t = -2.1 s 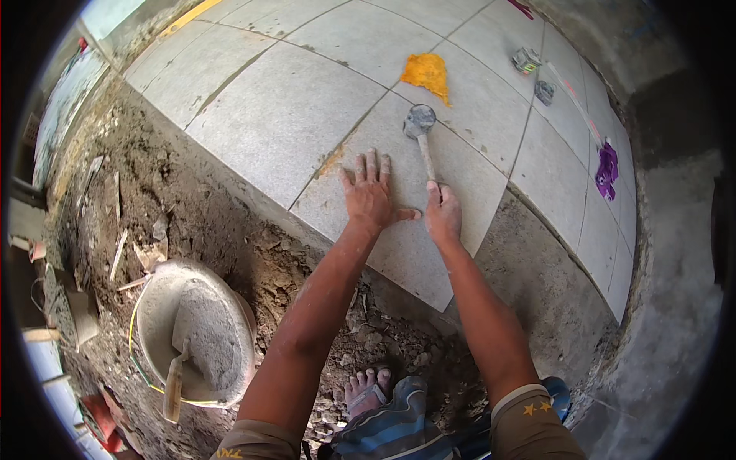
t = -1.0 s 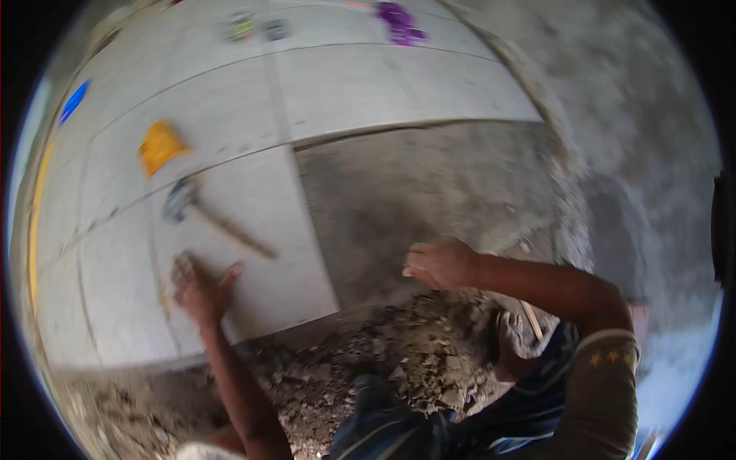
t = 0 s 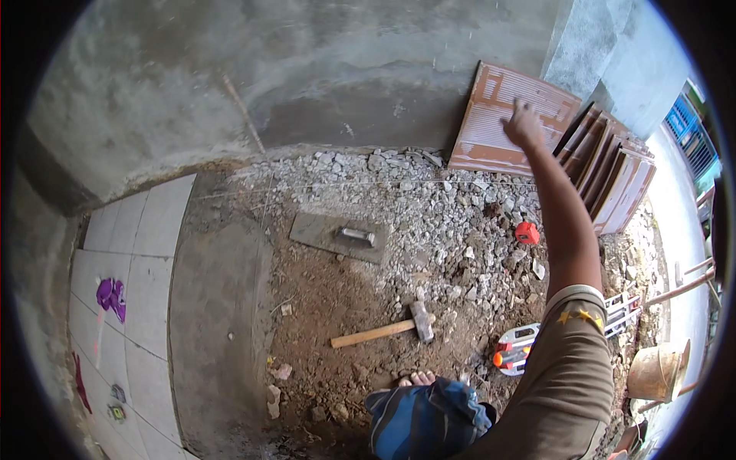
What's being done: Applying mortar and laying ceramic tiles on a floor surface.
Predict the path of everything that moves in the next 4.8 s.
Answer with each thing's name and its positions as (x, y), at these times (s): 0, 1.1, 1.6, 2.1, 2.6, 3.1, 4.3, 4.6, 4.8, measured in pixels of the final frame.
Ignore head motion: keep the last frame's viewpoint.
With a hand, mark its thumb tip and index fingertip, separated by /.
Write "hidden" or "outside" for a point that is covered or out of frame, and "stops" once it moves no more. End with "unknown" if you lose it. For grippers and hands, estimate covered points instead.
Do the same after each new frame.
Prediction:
rust-stained ceramic tile: (512, 122) hidden hidden (168, 412) (211, 421) (214, 420) (222, 421) stops
left hand: outside (356, 290)/(346, 274) (199, 333)/(262, 275) outside outside outside stops

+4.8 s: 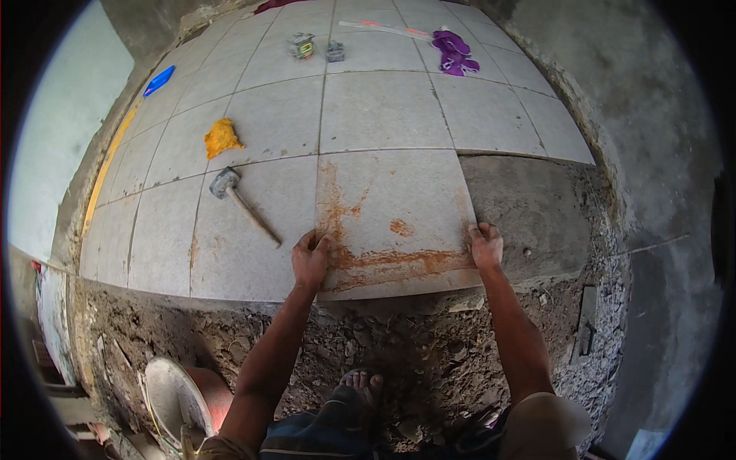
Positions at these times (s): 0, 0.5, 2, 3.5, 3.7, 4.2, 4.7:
rubber mallet with wooden handle: (238, 200) (238, 200) (492, 244) (421, 206) (403, 199) (397, 199) (450, 207)
left hand: (326, 235)/(321, 235) (332, 238)/(324, 244) (369, 302)/(367, 242) (380, 229)/(348, 190) (377, 229)/(349, 191) unknown
right hand: (471, 224)/(475, 230) (468, 230)/(480, 226) (484, 271)/(477, 279) (432, 246)/(439, 228) (414, 242)/(423, 222) (408, 238)/(412, 230) (443, 254)/(453, 238)

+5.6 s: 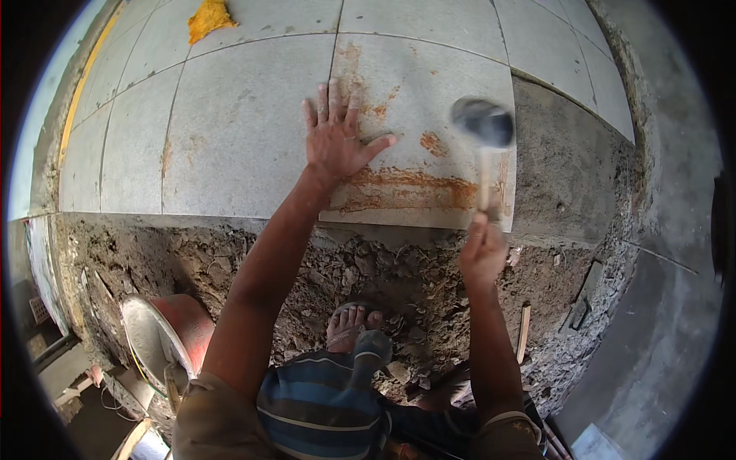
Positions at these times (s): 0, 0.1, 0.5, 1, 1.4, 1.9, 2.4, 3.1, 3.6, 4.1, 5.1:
rubber mallet with wooden handle: (484, 159) (463, 170) (466, 159) (441, 150) (423, 119) (454, 144) (426, 179) (451, 183) (473, 187) (480, 165) (482, 149)
left hand: (393, 142)/(357, 88) (390, 142)/(354, 87) (377, 140)/(346, 86) (378, 140)/(345, 84) (388, 144)/(352, 87) (364, 112)/(327, 67) (379, 140)/(356, 89) (379, 159)/(360, 103) (380, 152)/(364, 98) unknown
right hand: (476, 216)/(485, 197) (460, 221)/(469, 203) (463, 226)/(473, 203) (448, 218)/(455, 203) (432, 181)/(442, 167) (452, 210)/(465, 187) (431, 233)/(433, 244) (447, 242)/(442, 252) (454, 246)/(449, 252) (472, 205)/(450, 211) (476, 187)/(456, 195)

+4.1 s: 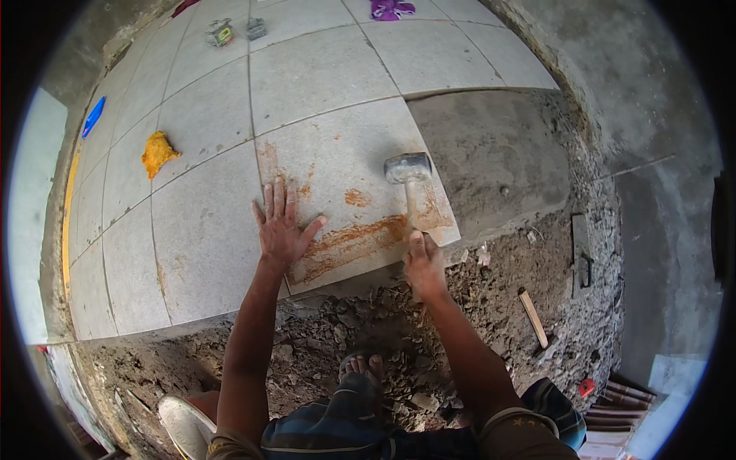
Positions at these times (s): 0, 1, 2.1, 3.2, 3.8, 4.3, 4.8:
rubber mallet with wooden handle: (412, 194) (408, 180) (327, 190) (296, 188) (411, 212) (403, 203) (394, 188)
right hand: (417, 231)/(405, 245) (414, 215)/(403, 229) (359, 228)/(362, 212) (324, 231)/(331, 228) (410, 260)/(400, 272) (411, 248)/(409, 264) (406, 233)/(408, 244)

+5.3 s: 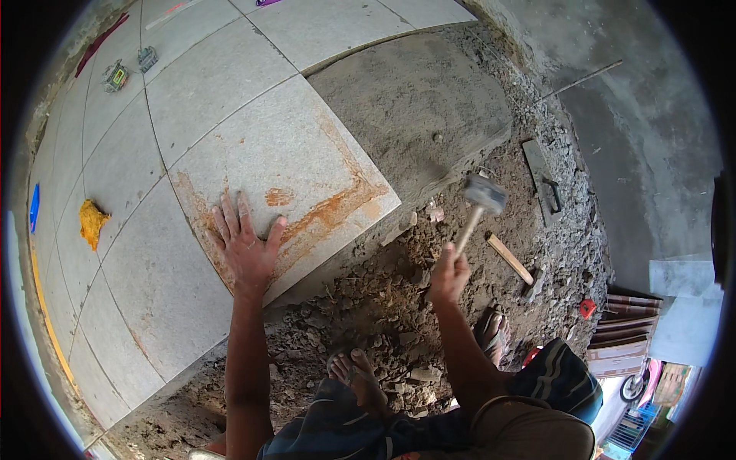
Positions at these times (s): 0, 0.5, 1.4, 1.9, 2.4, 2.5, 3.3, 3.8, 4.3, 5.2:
rubber mallet with wooden handle: (476, 215) (491, 247) (491, 247) (491, 247) (491, 247) (491, 247) hidden hidden hidden hidden
left hand: (281, 222)/(241, 196) (258, 207)/(226, 183) (220, 358)/(184, 345) (245, 360)/(204, 356) (182, 305)/(149, 309) (178, 291)/(145, 295) (169, 259)/(142, 262) unknown
right hand: (444, 245)/(440, 258) (563, 118)/(572, 122) (602, 60)/(598, 66) (590, 62)/(596, 55) (289, 190)/(277, 134) (259, 201)/(258, 148) (238, 211)/(235, 167) (151, 271)/(139, 243) (147, 258)/(134, 229) (263, 175)/(256, 151)

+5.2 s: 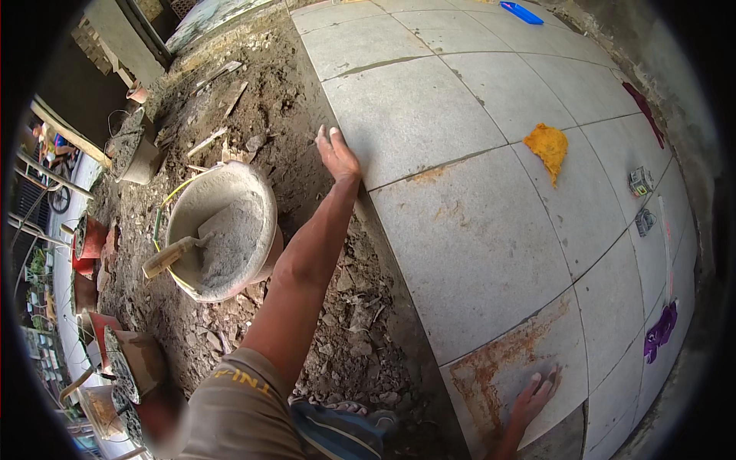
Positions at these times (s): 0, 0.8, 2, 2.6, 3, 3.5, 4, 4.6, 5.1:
rubber mallet with wooden handle: hidden hidden hidden hidden (518, 383) (377, 96) (425, 120) (515, 296) (402, 100)
left hand: (334, 130)/(324, 125) (345, 120)/(335, 107) (330, 140)/(327, 141) (358, 156)/(345, 156) (377, 164)/(362, 163) (367, 166)/(356, 166) (366, 167)/(353, 165) (384, 173)/(352, 154) (374, 161)/(343, 142)
right hand: (537, 378)/(554, 369) (531, 370)/(548, 361) outside outside outside (418, 154)/(426, 140) (462, 183)/(462, 165) (511, 356)/(516, 352) (435, 146)/(431, 129)

